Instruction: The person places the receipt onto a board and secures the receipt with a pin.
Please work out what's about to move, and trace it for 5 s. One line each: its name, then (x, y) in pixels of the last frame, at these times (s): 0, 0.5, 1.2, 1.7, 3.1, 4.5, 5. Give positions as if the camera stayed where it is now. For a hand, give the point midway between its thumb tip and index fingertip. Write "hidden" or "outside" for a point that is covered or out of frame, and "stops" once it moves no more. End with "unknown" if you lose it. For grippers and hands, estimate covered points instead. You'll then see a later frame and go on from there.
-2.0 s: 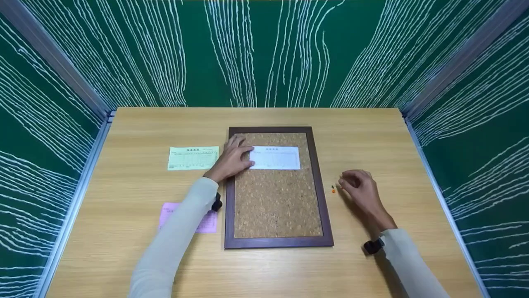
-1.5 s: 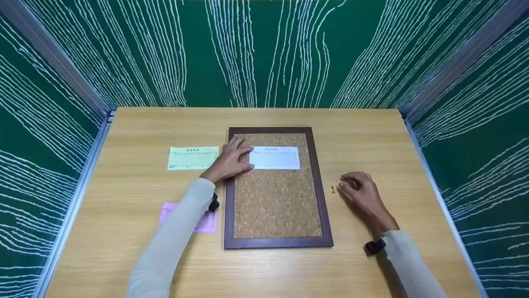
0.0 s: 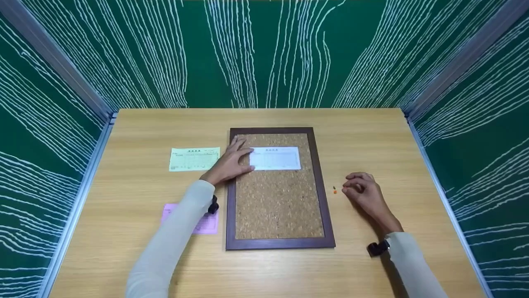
pink push pin: (344, 185) (344, 187) (344, 186) (343, 186) (341, 172) (324, 163) (315, 159)
right hand: (355, 186) (354, 187) (354, 186) (355, 186) (356, 172) (337, 161) (327, 157)

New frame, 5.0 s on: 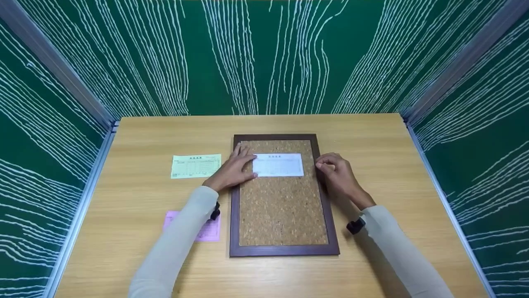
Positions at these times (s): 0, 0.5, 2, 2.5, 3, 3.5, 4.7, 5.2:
pink push pin: (316, 165) (311, 163) (293, 160) (290, 159) (287, 157) (282, 155) (278, 156) (277, 155)
right hand: (328, 163) (323, 162) (303, 158) (300, 158) (297, 155) (293, 152) (288, 154) (288, 153)

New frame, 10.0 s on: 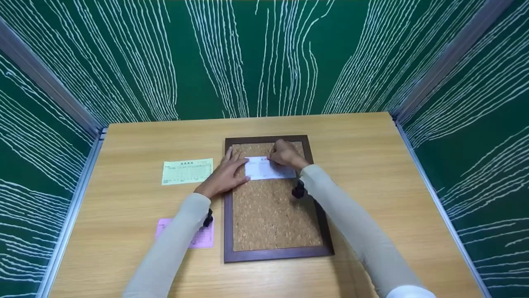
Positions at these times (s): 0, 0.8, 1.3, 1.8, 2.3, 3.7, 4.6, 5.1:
right hand: (282, 157) (279, 155) (279, 156) (279, 156) (279, 157) (280, 154) (297, 153) (304, 158)

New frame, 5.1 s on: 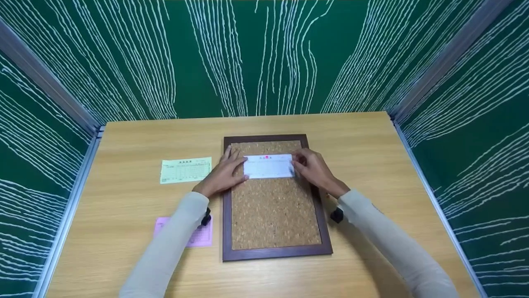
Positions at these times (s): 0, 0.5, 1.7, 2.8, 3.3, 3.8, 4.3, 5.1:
right hand: (302, 157) (307, 161) (316, 161) (318, 164) stops

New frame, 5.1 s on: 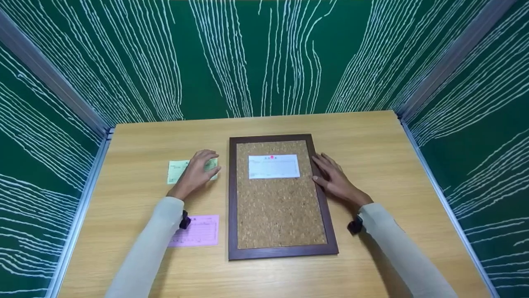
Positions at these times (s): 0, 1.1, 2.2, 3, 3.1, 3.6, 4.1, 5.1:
left hand: (230, 159) (207, 162) (190, 164) (185, 161) stops

